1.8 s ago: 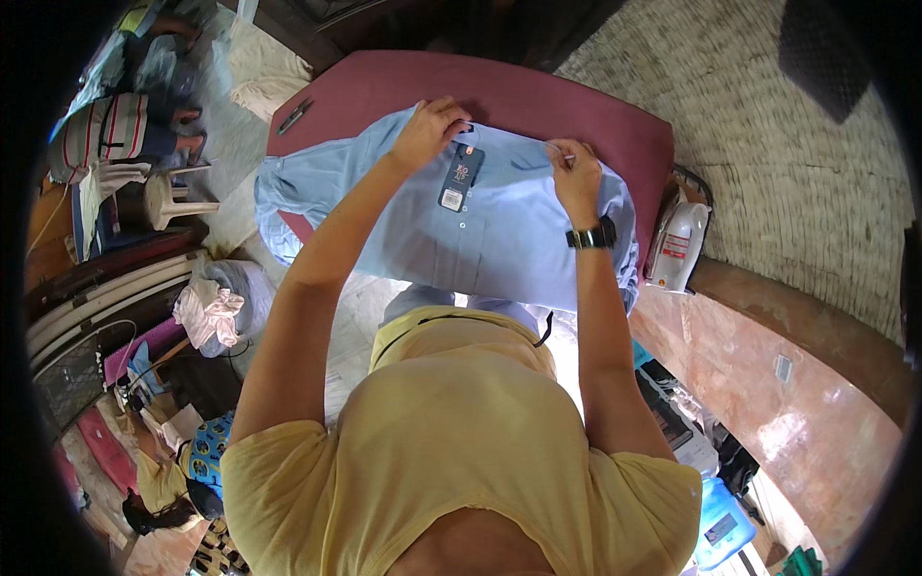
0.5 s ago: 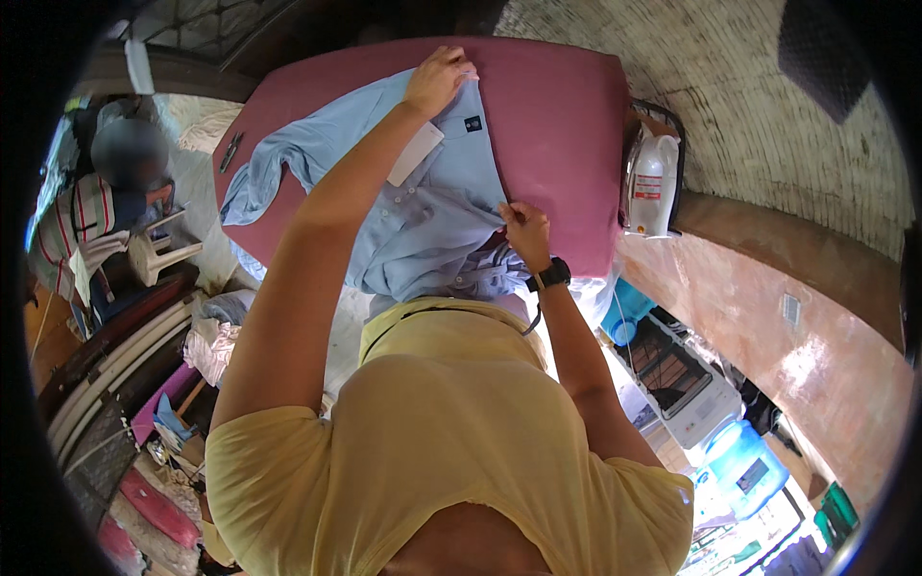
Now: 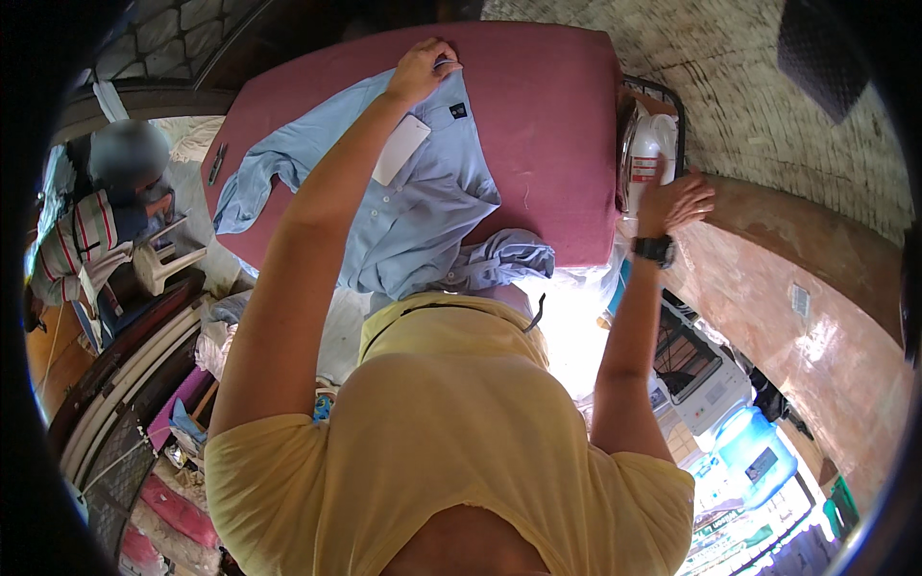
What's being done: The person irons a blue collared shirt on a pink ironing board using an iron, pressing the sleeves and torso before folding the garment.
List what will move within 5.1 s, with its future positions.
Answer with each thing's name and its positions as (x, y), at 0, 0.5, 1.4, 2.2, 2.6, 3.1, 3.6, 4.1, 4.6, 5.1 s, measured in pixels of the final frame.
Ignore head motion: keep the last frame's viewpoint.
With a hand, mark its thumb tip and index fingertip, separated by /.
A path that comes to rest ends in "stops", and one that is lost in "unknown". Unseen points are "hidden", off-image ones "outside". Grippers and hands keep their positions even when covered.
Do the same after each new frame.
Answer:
white clothes iron: (647, 161) (630, 169) (518, 167) (513, 146) (510, 135) (506, 120) (492, 103) (494, 102) (485, 91) (511, 135)
left hand: (460, 65)/(452, 57) (464, 62)/(457, 55) (452, 58)/(447, 51) (454, 60)/(445, 52) (452, 58)/(444, 53) (443, 55)/(445, 49) (446, 44)/(440, 43) (432, 55)/(424, 52) stops
right hand: (662, 153)/(692, 172) (620, 149)/(641, 150) (495, 156)/(526, 161) (491, 132)/(517, 127) (489, 120)/(514, 112) (483, 104)/(507, 98) (472, 87)/(497, 83) (472, 86)/(493, 81) (465, 76)/(489, 73) (496, 121)/(513, 120)

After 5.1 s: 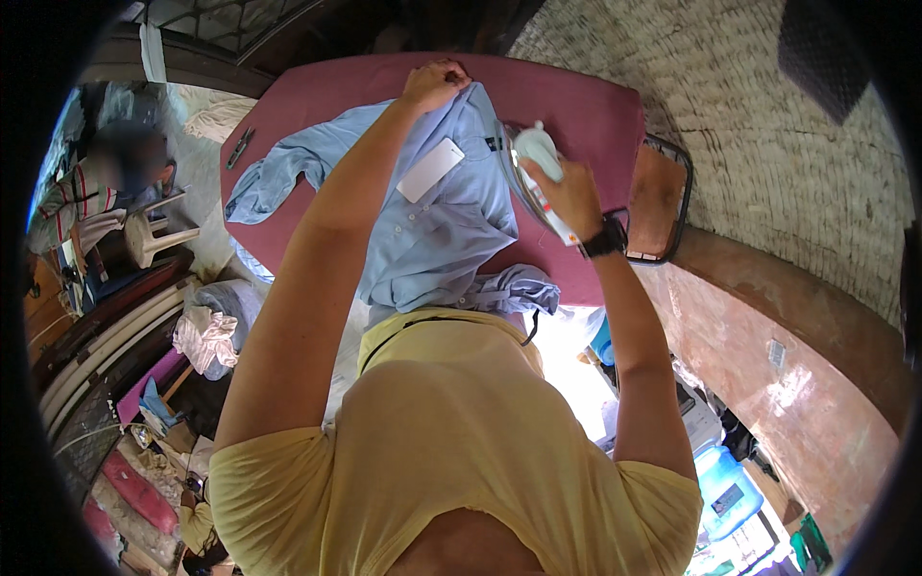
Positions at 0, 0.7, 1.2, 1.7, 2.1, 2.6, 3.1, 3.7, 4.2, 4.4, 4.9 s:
light blue long-sleeved shirt: (424, 206) (425, 205) (426, 204) (428, 204) (419, 204) (408, 209) (398, 205) (398, 216) (382, 221) (427, 212) (433, 207)
white clothes iron: (542, 181) (540, 170) (524, 135) (527, 138) (621, 195) (657, 216) stops
left hand: (469, 82)/(464, 80) (470, 82)/(465, 81) (467, 80)/(464, 79) (460, 78)/(466, 79) (447, 131)/(447, 111) (446, 166)/(441, 136) (463, 164)/(467, 145) (390, 197)/(384, 191) (375, 67)/(375, 57) (505, 86)/(507, 81) (508, 95)/(499, 83)
right hand: (526, 164)/(539, 164) (524, 154)/(542, 149) (506, 114)/(524, 117) (507, 116)/(527, 117) (632, 159)/(631, 180) (678, 180)/(671, 206) (647, 161)/(669, 168) (475, 114)/(474, 102) (448, 259)/(451, 266) (503, 232)/(510, 243) (683, 191)/(686, 206)

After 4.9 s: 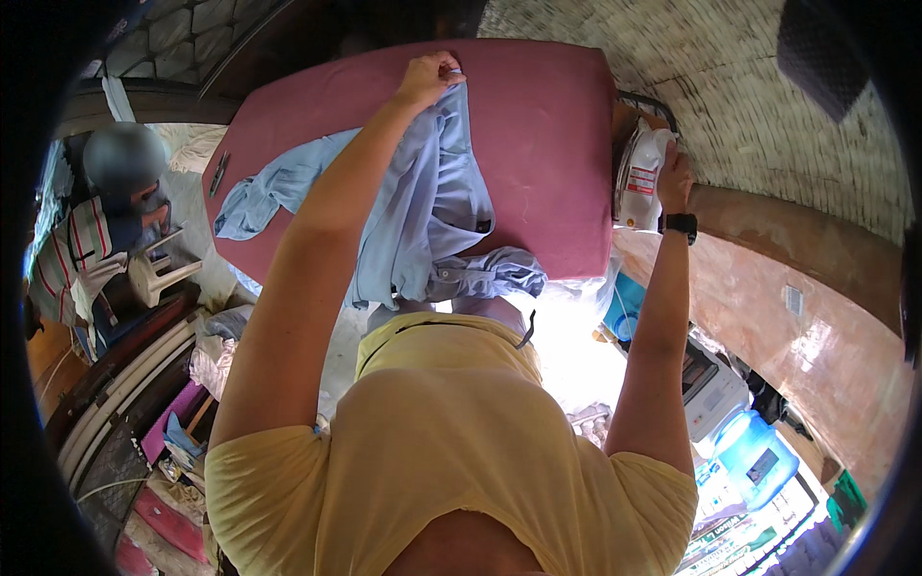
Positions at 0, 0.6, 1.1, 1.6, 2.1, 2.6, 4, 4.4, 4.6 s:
white clothes iron: (643, 177) (535, 193) (504, 187) (487, 152) (475, 126) (476, 130) (483, 142) (480, 129) (480, 127)
left hand: (464, 78)/(454, 68) (459, 77)/(451, 68) (453, 71)/(438, 64) (443, 70)/(439, 64) (430, 67)/(435, 62) (435, 65)/(425, 61) stops
right hand: (664, 141)/(672, 157) (532, 184)/(559, 154) (485, 176)/(520, 167) (470, 137)/(505, 133) (458, 104)/(494, 100) (459, 108)/(493, 103) (468, 122)/(501, 116) (461, 106)/(496, 101) (462, 105)/(497, 101)

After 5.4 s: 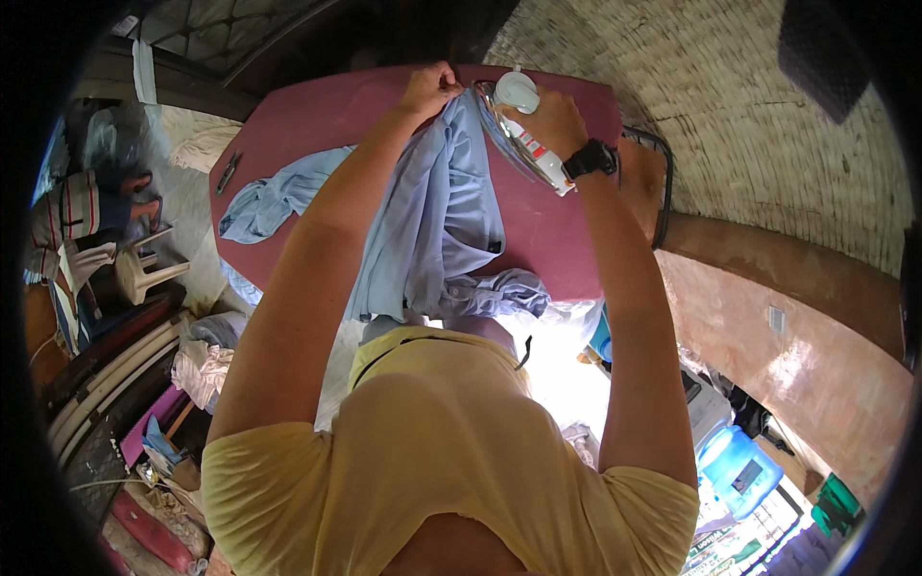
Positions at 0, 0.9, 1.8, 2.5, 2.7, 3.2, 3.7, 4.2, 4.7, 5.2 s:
light blue long-sleeved shirt: (418, 216) (415, 216) (415, 217) (412, 218) (400, 220) (382, 223) (374, 232) (366, 230) (341, 264) (346, 278)
white clothes iron: (524, 132) (520, 128) (528, 160) (521, 168) (628, 199) (639, 208) (616, 270) stops
left hand: (459, 88)/(447, 84) (454, 95)/(445, 92) (452, 94)/(445, 90) (445, 94)/(440, 87) (379, 128)/(372, 112) (305, 305)/(294, 282) (290, 296)/(285, 291) (299, 290)/(278, 279) (260, 328)/(257, 316) (244, 285)/(227, 270)
right hand: (501, 111)/(527, 99) (499, 118)/(522, 104) (507, 136)/(532, 129) (505, 138)/(533, 136) (619, 155)/(639, 157) (635, 168)/(657, 177) (522, 248)/(529, 240) (369, 326)/(386, 305) (365, 321)/(375, 319) (458, 341)/(462, 325)

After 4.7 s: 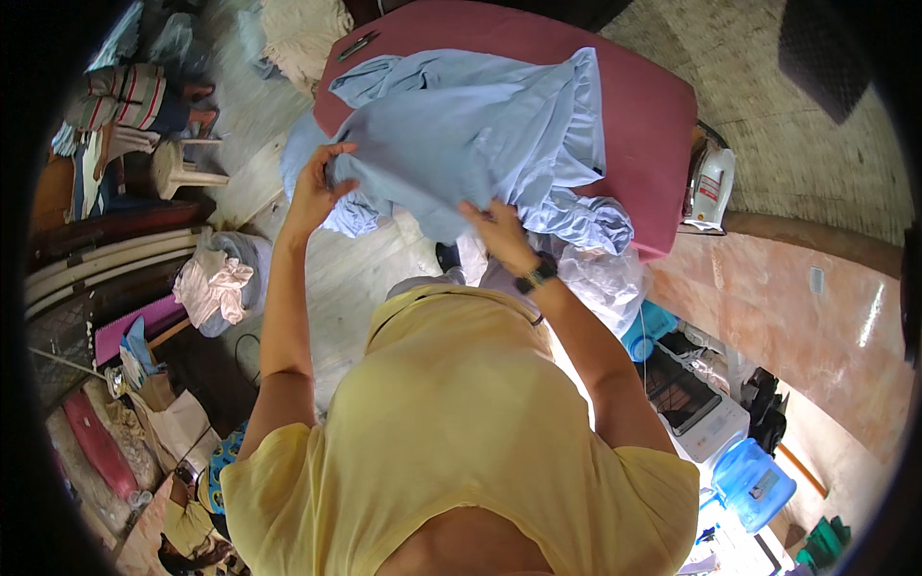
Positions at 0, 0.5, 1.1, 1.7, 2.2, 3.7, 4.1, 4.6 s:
light blue long-sleeved shirt: (464, 141) (476, 145) (476, 140) (480, 135) (503, 140) (565, 92) (587, 72) outside
left hand: (360, 162)/(363, 151) (360, 119)/(354, 94) (371, 162)/(391, 119) (375, 121)/(382, 104) (530, 9)/(506, 13) outside unknown
right hand: (467, 204)/(470, 213) (568, 235)/(569, 227) (397, 197)/(421, 170) (399, 129)/(407, 124) (545, 75)/(582, 66) (820, 262)/(824, 246) unknown

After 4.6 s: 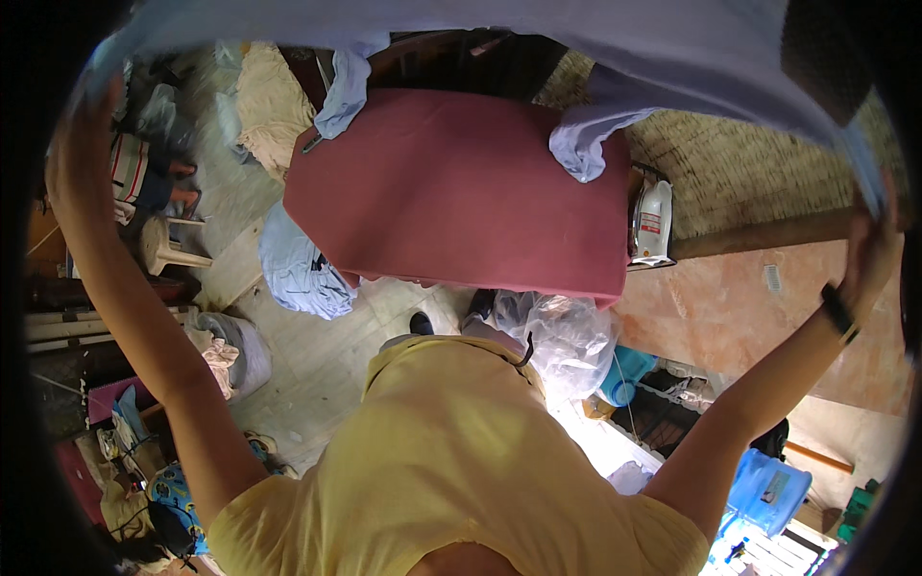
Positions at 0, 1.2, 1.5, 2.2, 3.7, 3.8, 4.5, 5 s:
light blue long-sleeved shirt: (576, 24) (474, 198) (476, 216) (474, 213) (486, 210) (486, 211) stops
right hand: (889, 198)/(880, 166) (583, 275)/(598, 266) (584, 334)/(589, 330) (599, 163)/(606, 169) (542, 148)/(541, 144) (543, 148)/(541, 144) (538, 143)/(545, 143) (590, 158)/(608, 155)

